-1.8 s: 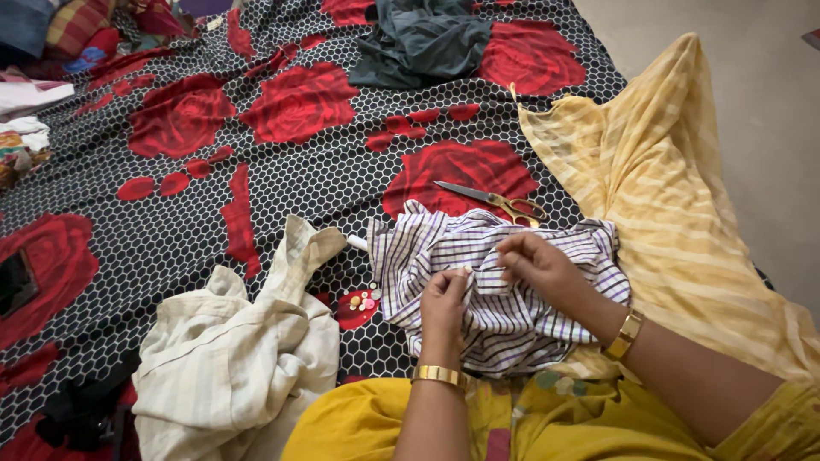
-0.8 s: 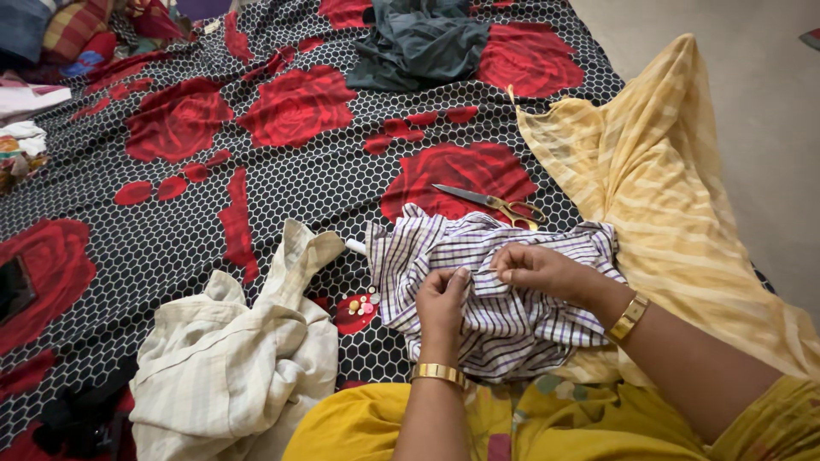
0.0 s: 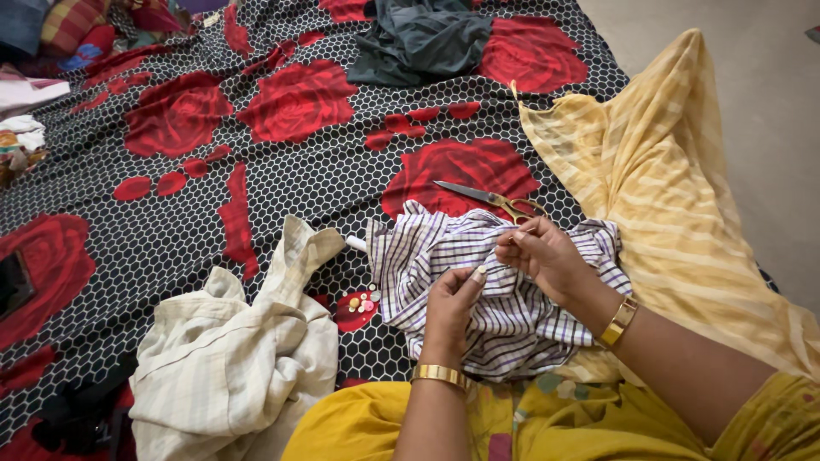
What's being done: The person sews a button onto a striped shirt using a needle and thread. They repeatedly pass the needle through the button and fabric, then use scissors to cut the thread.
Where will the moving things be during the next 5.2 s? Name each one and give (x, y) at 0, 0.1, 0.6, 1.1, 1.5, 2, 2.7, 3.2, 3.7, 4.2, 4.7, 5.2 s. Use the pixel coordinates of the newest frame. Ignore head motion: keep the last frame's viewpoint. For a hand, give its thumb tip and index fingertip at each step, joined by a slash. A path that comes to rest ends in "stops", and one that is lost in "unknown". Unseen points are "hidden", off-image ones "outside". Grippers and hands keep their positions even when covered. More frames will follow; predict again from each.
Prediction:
left hand: (479, 275)/(480, 273) (475, 274)/(478, 271) (471, 269)/(476, 263) (473, 269)/(477, 263) (474, 270)/(477, 265) (479, 274)/(479, 270) (483, 272)/(479, 268) (486, 276)/(488, 269) (485, 273)/(490, 266) (489, 274)/(489, 267) (490, 279)/(493, 272) (496, 278)/(494, 273)
right hand: (520, 233)/(520, 233) (514, 236)/(513, 235) (499, 267)/(494, 260) (501, 271)/(495, 263) (501, 272)/(495, 264) (500, 277)/(495, 269) (499, 278)/(495, 268) (495, 278)/(497, 269) (503, 292)/(488, 255) (497, 288)/(488, 259) (501, 270)/(495, 265) (505, 268)/(500, 271)

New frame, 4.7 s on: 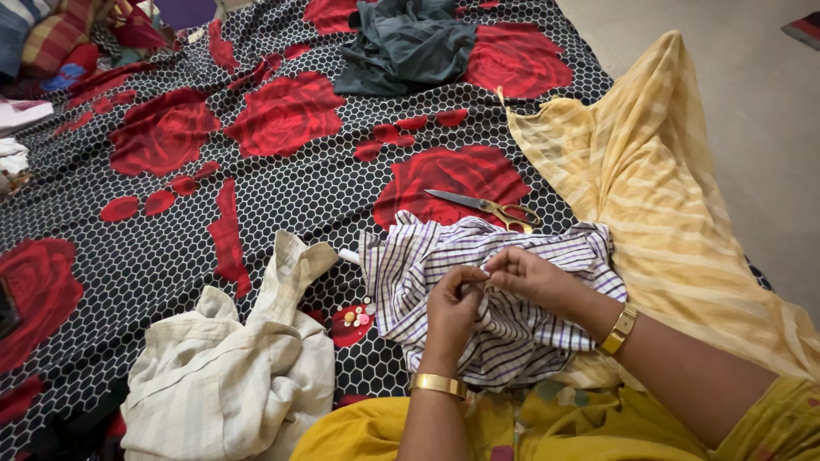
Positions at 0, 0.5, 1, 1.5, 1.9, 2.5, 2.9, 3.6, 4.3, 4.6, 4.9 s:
right hand: (494, 276)/(487, 271) (497, 274)/(492, 277) (515, 243)/(510, 253) (516, 242)/(512, 249) (510, 248)/(505, 254) (502, 271)/(496, 268) stops

